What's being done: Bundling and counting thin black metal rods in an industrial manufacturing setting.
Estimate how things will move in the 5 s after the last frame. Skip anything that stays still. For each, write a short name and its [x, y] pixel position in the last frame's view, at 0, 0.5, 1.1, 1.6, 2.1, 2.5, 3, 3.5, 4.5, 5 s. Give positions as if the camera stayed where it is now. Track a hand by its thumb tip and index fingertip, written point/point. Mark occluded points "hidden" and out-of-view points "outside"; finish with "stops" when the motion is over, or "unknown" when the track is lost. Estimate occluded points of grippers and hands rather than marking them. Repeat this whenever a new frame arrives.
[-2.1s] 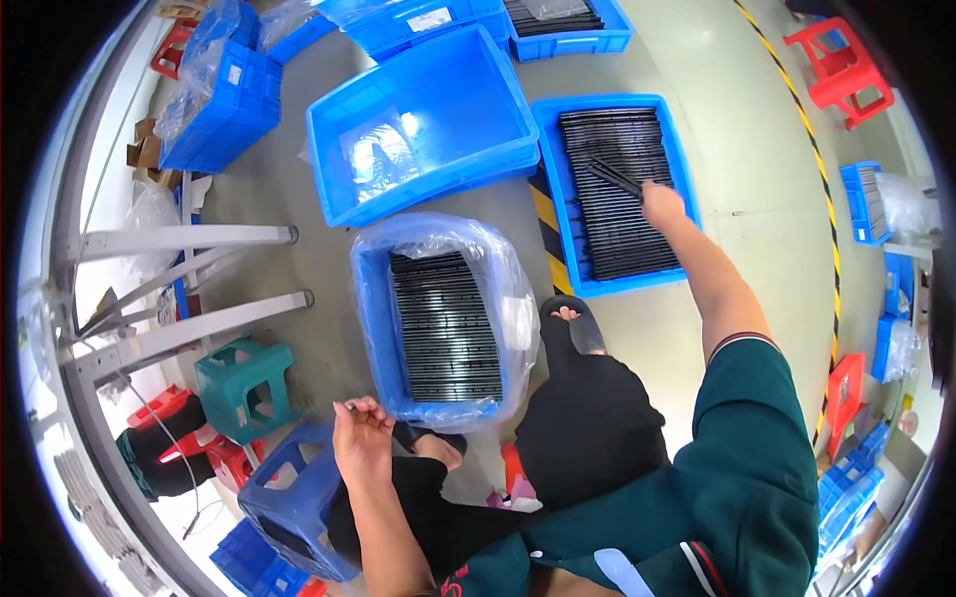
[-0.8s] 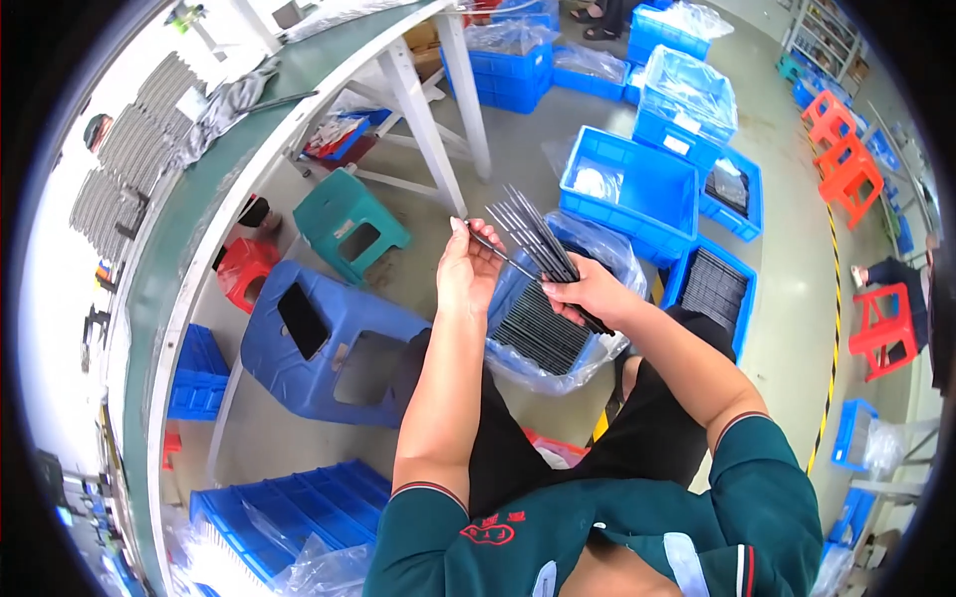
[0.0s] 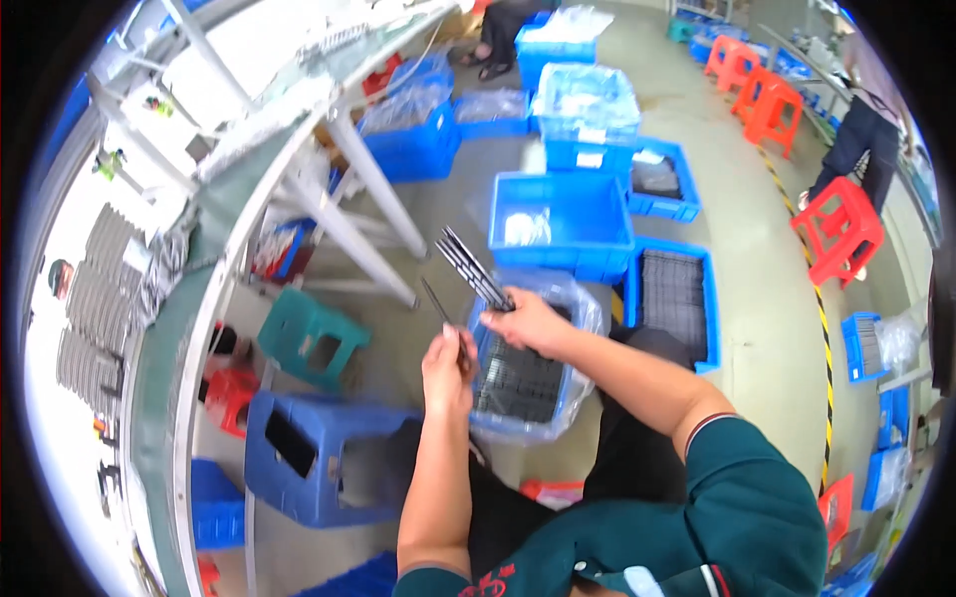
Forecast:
bundle of thin black rods: [490, 290] [569, 216] [489, 328] [487, 355] [501, 333] [510, 284] [562, 235] [493, 319] [505, 336] [504, 299]
left hand: [455, 325]/[473, 336] [509, 376]/[516, 390] [461, 342]/[472, 361] [404, 332]/[424, 337] [461, 323]/[478, 336] [476, 323]/[490, 335] [501, 360]/[515, 377] [477, 344]/[494, 362] [463, 327]/[478, 341] [508, 350]/[519, 370]
right hand: [486, 318]/[493, 314] [547, 225]/[555, 240] [487, 347]/[498, 328] [488, 371]/[499, 366] [488, 342]/[498, 352] [493, 303]/[498, 306] [536, 235]/[547, 251] [489, 335]/[497, 333] [485, 343]/[494, 350] [491, 300]/[503, 308]

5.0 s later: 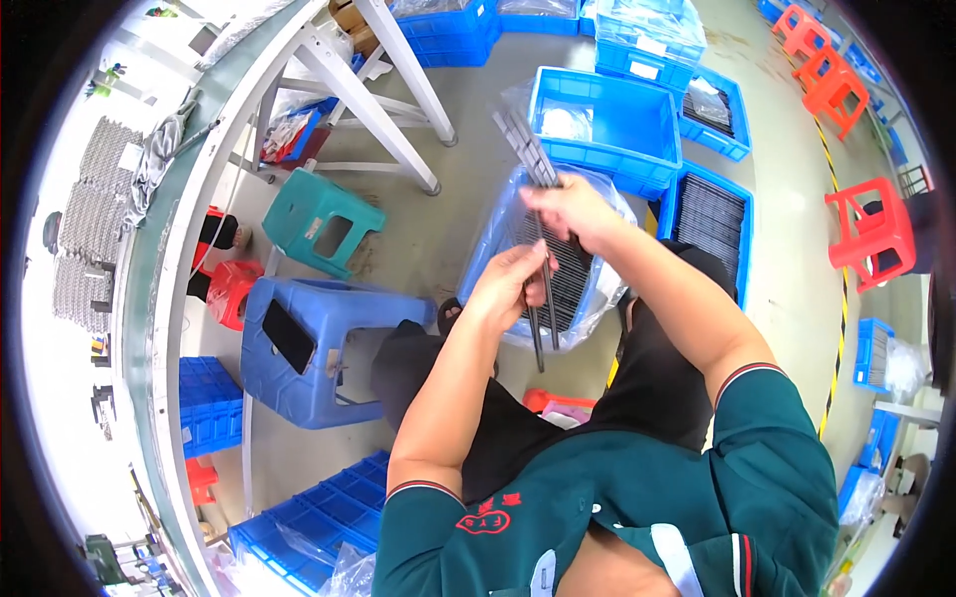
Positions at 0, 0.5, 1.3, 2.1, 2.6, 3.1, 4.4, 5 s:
bundle of thin black rods: [544, 187] [540, 228] [516, 242] [536, 227] [549, 225] [551, 228] [518, 243] [516, 258]
left hand: [542, 244]/[550, 268] [530, 242]/[542, 263] [421, 213]/[442, 218] [489, 208]/[503, 228] [529, 225]/[542, 251] [519, 236]/[531, 262] [429, 209]/[455, 215] [428, 207]/[452, 220]
right hand: [528, 186]/[540, 197] [523, 203]/[536, 214] [521, 251]/[529, 245] [522, 232]/[534, 240] [525, 200]/[532, 214] [556, 159]/[566, 178] [524, 245]/[537, 246] [511, 252]/[523, 263]

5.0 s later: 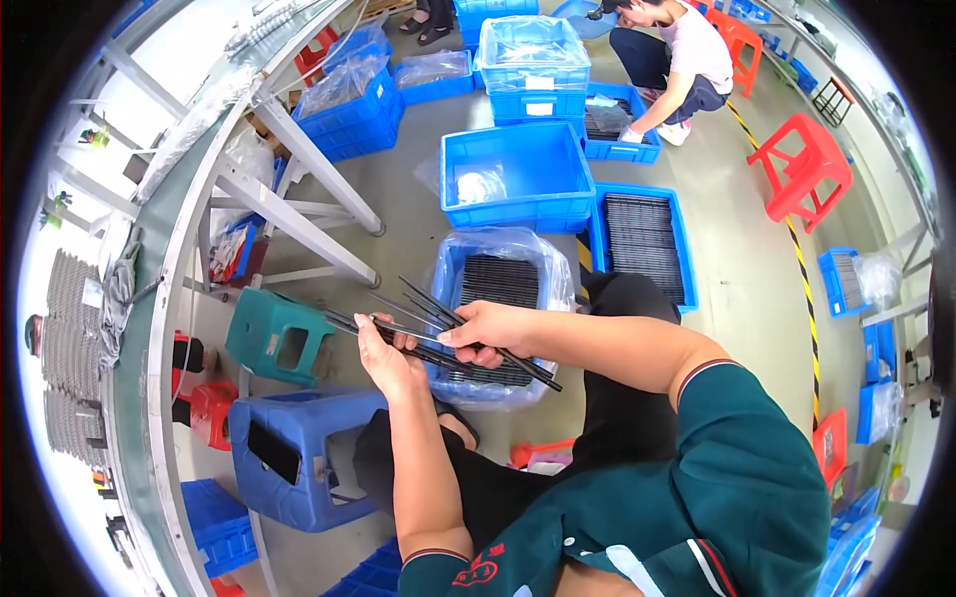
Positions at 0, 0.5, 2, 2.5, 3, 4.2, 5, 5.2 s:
bundle of thin black rods: [448, 340] [450, 340] [456, 319] [474, 376] [460, 354] [398, 340] [470, 356] [479, 364]
small metal gauge: hidden hidden hidden [473, 345] [442, 321] hidden hidden hidden
left hand: [359, 316]/[382, 321] [360, 314]/[386, 312] [413, 307]/[436, 321] [462, 332]/[479, 351] [424, 316]/[449, 329] [355, 306]/[377, 305] [445, 304]/[464, 320] [472, 323]/[483, 343]
right hand: [441, 337]/[456, 343] [446, 334]/[462, 337] [444, 277]/[450, 280] [492, 167]/[504, 181] [428, 304]/[450, 307] [435, 324]/[446, 326] [430, 281]/[443, 293] [469, 192]/[481, 206]

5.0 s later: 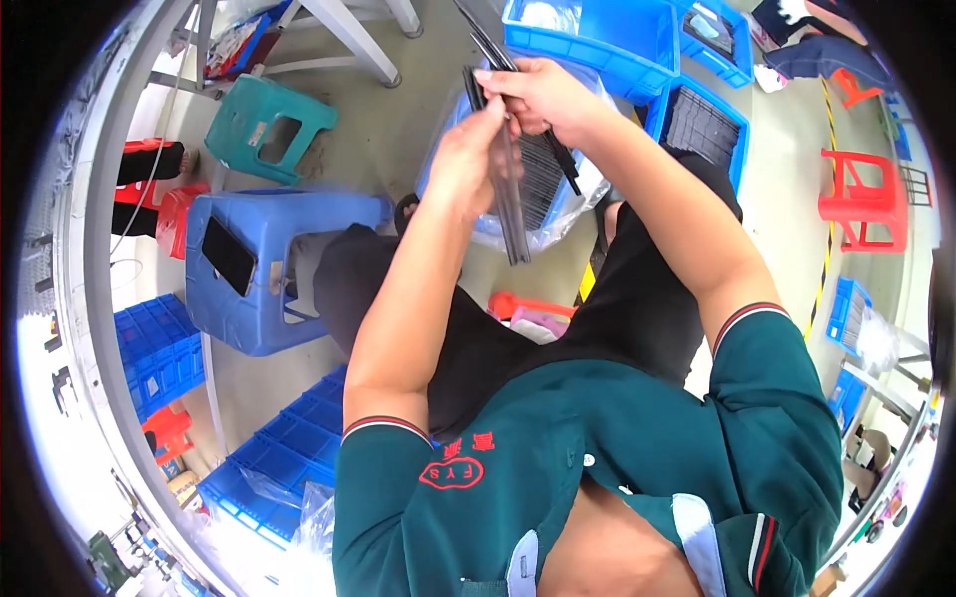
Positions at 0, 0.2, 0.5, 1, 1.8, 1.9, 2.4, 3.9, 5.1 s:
bundle of thin black rods: [502, 172] [510, 185] [491, 172] [455, 158] [466, 147] [462, 144] [437, 142] [493, 161] [469, 150]
small metal gauge: hidden hidden [490, 128] hidden hidden hidden hidden [484, 109] hidden
left hand: [494, 100]/[509, 127] [522, 132]/[526, 160] [476, 113]/[496, 142] [419, 99]/[444, 116] [460, 92]/[478, 111] [454, 92]/[470, 111] [405, 88]/[433, 93] [461, 97]/[484, 119] [445, 87]/[463, 104]
right hand: [483, 70]/[493, 89] outside/[574, 19] [513, 59]/[527, 82] [484, 100]/[498, 116] [484, 118]/[491, 132] [480, 114]/[488, 131] [491, 128]/[500, 132] [495, 93]/[515, 109] [483, 101]/[494, 114]

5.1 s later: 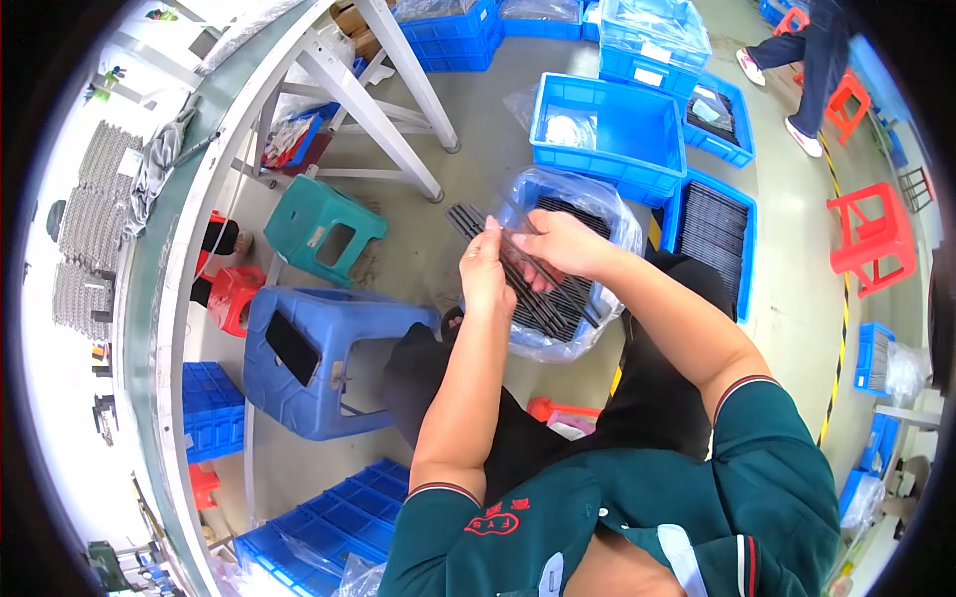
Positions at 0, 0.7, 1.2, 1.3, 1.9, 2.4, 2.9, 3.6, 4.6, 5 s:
bundle of thin black rods: [511, 275] [540, 299] [526, 292] [534, 290] [480, 274] [494, 272] [532, 284] [538, 284] [556, 244] [555, 259]
small metal gauge: hidden hidden [519, 253] [524, 253] hidden hidden hidden hidden [423, 265] [417, 269]
left hand: [489, 218]/[505, 233] [540, 248]/[550, 270] [507, 243]/[528, 263] [506, 244]/[528, 262] [438, 227]/[464, 232] [463, 222]/[486, 227] [507, 227]/[526, 242] [519, 230]/[538, 250] [398, 259]/[436, 271] [395, 261]/[433, 279]
right hand: [521, 232]/[531, 243] [551, 154]/[555, 169] [524, 196]/[539, 213] [512, 210]/[533, 224] [529, 246]/[508, 231] [524, 259]/[515, 245] [505, 207]/[512, 224] [515, 210]/[534, 229] [531, 241]/[547, 234] [533, 270]/[546, 255]

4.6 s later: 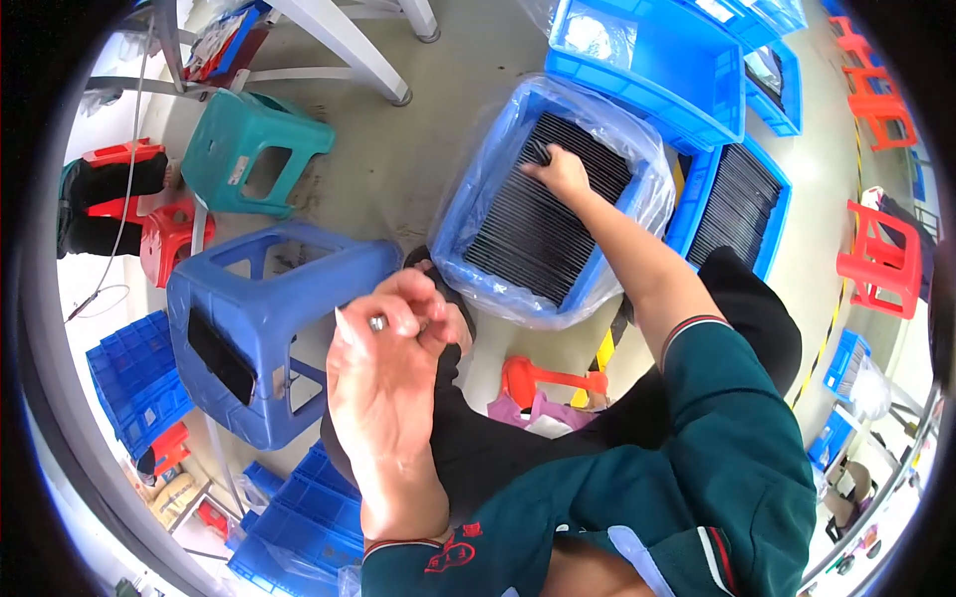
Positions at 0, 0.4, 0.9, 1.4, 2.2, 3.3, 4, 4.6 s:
small metal gauge: [378, 322] [368, 333] [362, 344] [365, 350] [378, 347] [409, 315] [466, 251] [486, 229]
left hand: [330, 318]/[402, 333] [325, 324]/[399, 349] [307, 335]/[392, 358] [318, 335]/[394, 366] [332, 326]/[408, 366] [361, 298]/[436, 330] [503, 194]/[522, 224] [478, 213]/[486, 235]
right hand: [527, 170]/[549, 161] [523, 202]/[542, 185] [549, 208]/[558, 184] [571, 193]/[566, 178] [594, 185]/[592, 176] [591, 161]/[592, 155] [770, 294]/[770, 287] [750, 208]/[755, 199]

